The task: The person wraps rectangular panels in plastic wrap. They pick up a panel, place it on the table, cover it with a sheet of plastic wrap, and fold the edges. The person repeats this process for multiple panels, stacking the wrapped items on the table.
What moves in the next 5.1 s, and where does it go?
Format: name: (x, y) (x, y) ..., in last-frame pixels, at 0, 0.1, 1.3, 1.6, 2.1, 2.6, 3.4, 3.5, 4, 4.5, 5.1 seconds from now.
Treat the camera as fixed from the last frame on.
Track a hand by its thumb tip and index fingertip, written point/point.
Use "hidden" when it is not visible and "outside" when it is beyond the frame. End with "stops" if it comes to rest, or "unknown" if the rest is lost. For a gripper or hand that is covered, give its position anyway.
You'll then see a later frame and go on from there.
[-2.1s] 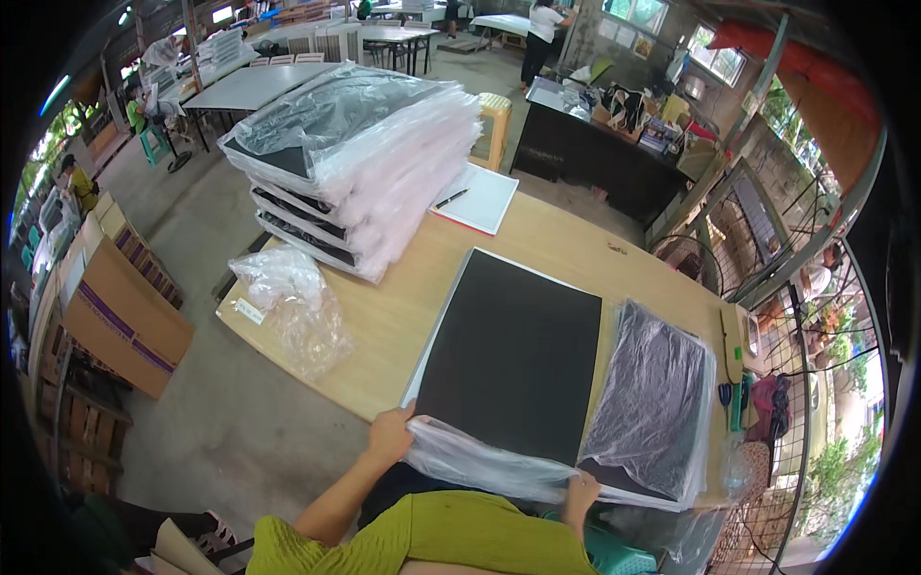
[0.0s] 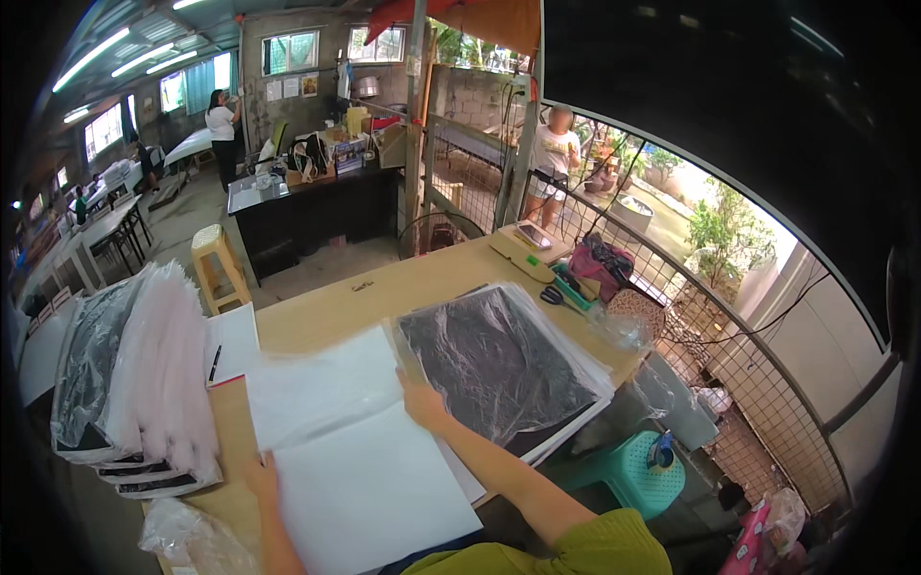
black and white panel: (360, 453) (365, 456) (370, 465) (367, 464) (438, 398) (508, 377) stops
clear plastic bag: (328, 391) (334, 392) (359, 446) (368, 462) (438, 394) (506, 375) stops
clear plastic bag: (194, 539) (194, 539) (194, 539) (194, 539) (194, 539) (194, 539) (194, 539) (194, 539) (189, 535) (252, 558) (336, 461)
left hand: (269, 455)/(251, 444) (277, 461)/(265, 452) (304, 533)/(290, 499) outside/(303, 545) (400, 525)/(399, 511) (478, 437)/(447, 416) (270, 527)/(254, 517) (248, 555)/(233, 549) (228, 570)/(221, 566) (203, 548)/(180, 537) (299, 455)/(294, 438)
right hand: (404, 386)/(402, 361) (408, 398)/(405, 372) (462, 449)/(444, 425) (502, 489)/(485, 479) (568, 417)/(557, 411) (607, 400)/(624, 391) (409, 400)/(404, 388) (325, 456)/(310, 450) (193, 543)/(186, 533) (263, 552)/(247, 546) (363, 449)/(361, 443)

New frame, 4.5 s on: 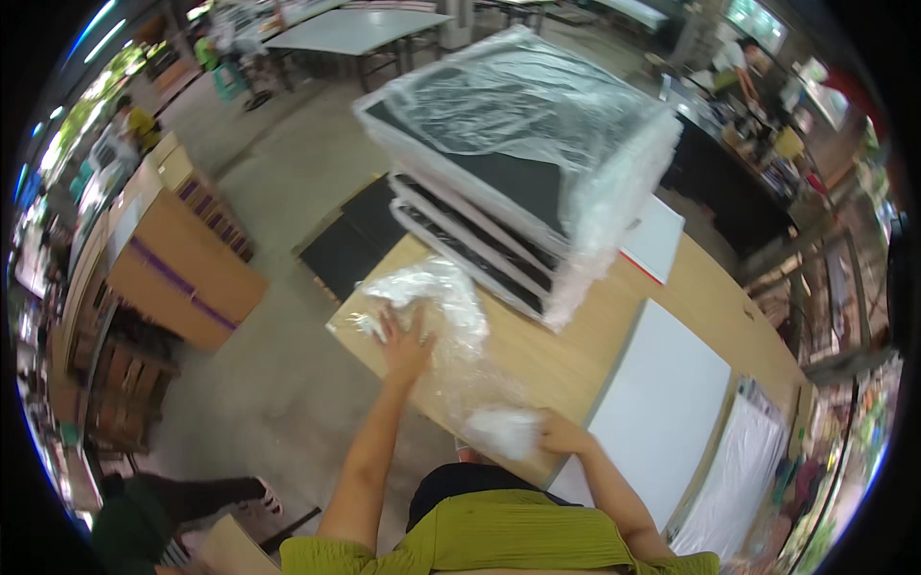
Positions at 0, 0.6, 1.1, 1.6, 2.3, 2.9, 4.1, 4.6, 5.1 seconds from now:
clear plastic bag: (489, 410) (678, 447) (692, 490) (679, 459) (677, 492) (683, 473) (685, 506) (681, 519) (696, 549)
clear plastic bag: hidden hidden hidden hidden hidden hidden (717, 532) (694, 536) hidden
left hand: (431, 337)/(418, 308) (672, 423)/(682, 407) (694, 472)/(705, 444) (679, 426)/(667, 419) (676, 464)/(686, 434) (662, 436)/(664, 428) (710, 419)/(692, 427) (722, 454)/(725, 432) (676, 515)/(667, 511)
right hand: (526, 432)/(513, 408) (692, 459)/(690, 450) (730, 466)/(720, 459) (712, 480)/(716, 470) (717, 447)/(718, 430) (739, 464)/(734, 456) (766, 461)/(782, 449) (753, 453)/(749, 450) (779, 509)/(765, 507)

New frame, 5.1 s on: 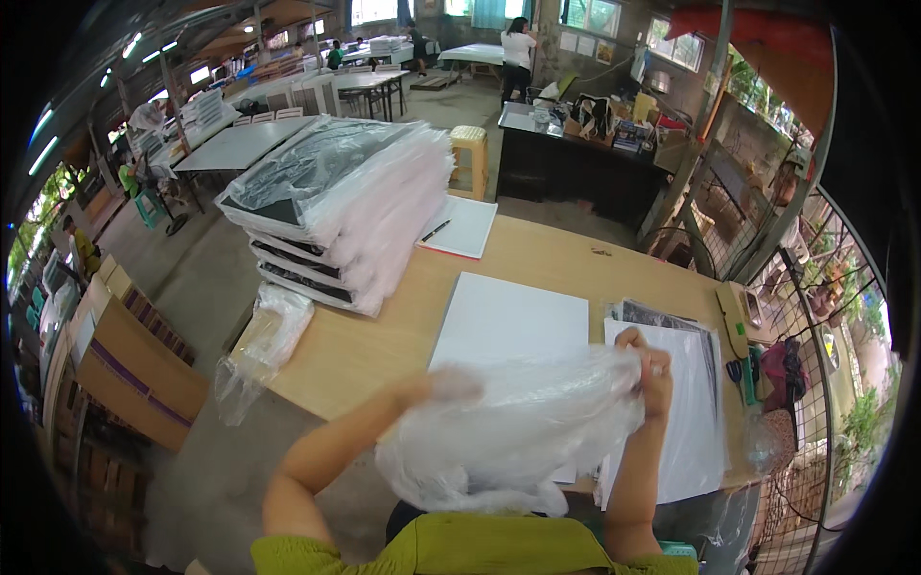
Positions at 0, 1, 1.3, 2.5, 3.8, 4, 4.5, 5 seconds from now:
black and white panel: (511, 338) (511, 338) (511, 338) (511, 338) (494, 366) (537, 306) (560, 326) (572, 321)
clear plastic bag: (504, 428) (501, 447) (481, 414) (473, 386) (519, 411) (542, 306) (569, 246) (584, 254)
clear plastic bag: hidden hidden hidden (628, 516) (599, 513) (631, 472) (646, 430) (626, 446)
left hand: (457, 393)/(462, 400) (401, 407)/(437, 423) (406, 395)/(437, 405) (364, 334)/(392, 353) (385, 356)/(413, 310) (380, 252)/(402, 217) (412, 220)/(402, 188) (419, 244)/(394, 186)
right hand: (638, 363)/(620, 372) (598, 503)/(580, 496) (613, 494)/(592, 489) (644, 472)/(615, 470) (661, 443)/(656, 424) (725, 370)/(736, 347) (728, 287)/(731, 271) (667, 341)/(716, 316)

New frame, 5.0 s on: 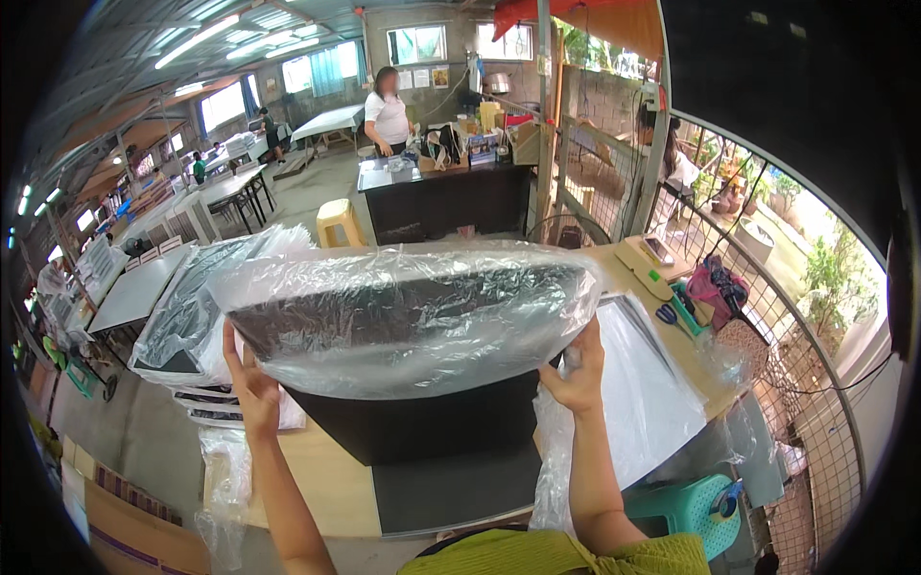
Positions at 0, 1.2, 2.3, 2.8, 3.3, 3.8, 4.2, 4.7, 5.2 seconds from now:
black and white panel: (424, 388) (432, 394) (444, 445) (455, 440) (603, 403) (597, 375) (606, 371) stops
clear plastic bag: (414, 316) (429, 319) (443, 429) (456, 438) (602, 397) (596, 373) (605, 368) stops
clear plastic bag: (554, 460) (552, 437) (599, 507) (637, 535) (665, 554) (657, 500) (555, 447) (500, 439) (473, 465)
left hand: (274, 372)/(235, 326) (285, 369)/(262, 343) (368, 531)/(361, 506) (403, 547)/(399, 526) (560, 486)/(553, 458) (610, 433)/(595, 399) (479, 394)/(482, 388) (380, 403)/(377, 400) (397, 410)/(387, 395)
right hand: (545, 348)/(585, 300) (617, 276)/(607, 266) (552, 462)/(536, 442) (591, 489)/(578, 484) (698, 450)/(712, 443) (637, 440)/(647, 421) (547, 381)/(540, 349) (524, 399)/(521, 390) (436, 393)/(434, 381)

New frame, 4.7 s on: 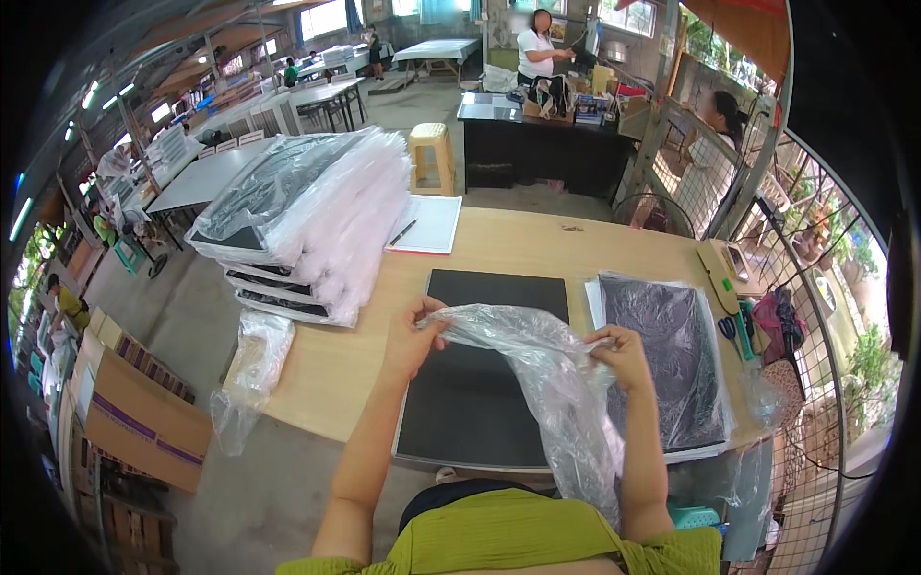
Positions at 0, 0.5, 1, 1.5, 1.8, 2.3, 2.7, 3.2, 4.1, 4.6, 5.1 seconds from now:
clear plastic bag: (554, 388) (523, 405) (440, 431) (449, 420) (438, 413) (445, 406) (450, 398) (435, 395) (456, 381) (459, 379) (465, 386)
left hand: (450, 317)/(447, 314) (468, 327)/(462, 309) (468, 332)/(466, 326) (476, 323)/(471, 327) (471, 302)/(459, 312) (468, 316)/(469, 309) (475, 317)/(469, 300) (470, 292)/(459, 297) (449, 264)/(453, 269) (451, 253)/(444, 248) (353, 267)/(339, 263)
right hand: (587, 357)/(586, 347) (511, 322)/(513, 309) (496, 333)/(498, 315) (507, 318)/(506, 318) (489, 318)/(492, 306) (482, 330)/(483, 324) (496, 311)/(493, 306) (514, 286)/(515, 273) (522, 296)/(522, 293) (531, 329)/(530, 328) (565, 387)/(564, 381)

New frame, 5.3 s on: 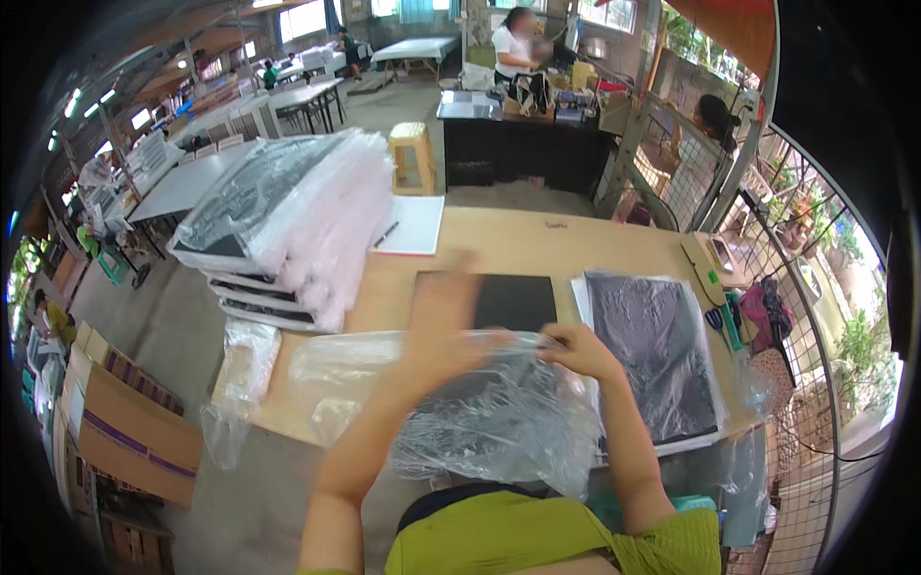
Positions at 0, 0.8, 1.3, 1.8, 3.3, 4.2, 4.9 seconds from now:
clear plastic bag: (460, 405) (484, 433) (457, 438) (536, 429) (489, 406) (488, 463) (500, 321)
black and white panel: (482, 367) (482, 367) (482, 367) (482, 367) (482, 367) (482, 366) (488, 334)
left hand: (472, 316)/(456, 288) (528, 328)/(510, 322) (473, 297)/(462, 318) (433, 460)/(449, 454) (326, 360)/(345, 379) (408, 443)/(392, 433) (312, 286)/(344, 259)
right hand: (543, 361)/(545, 350) (559, 323)/(564, 313) (508, 370)/(508, 361) (584, 456)/(569, 458) (656, 421)/(639, 415) (573, 457)/(582, 443) (687, 354)/(694, 319)

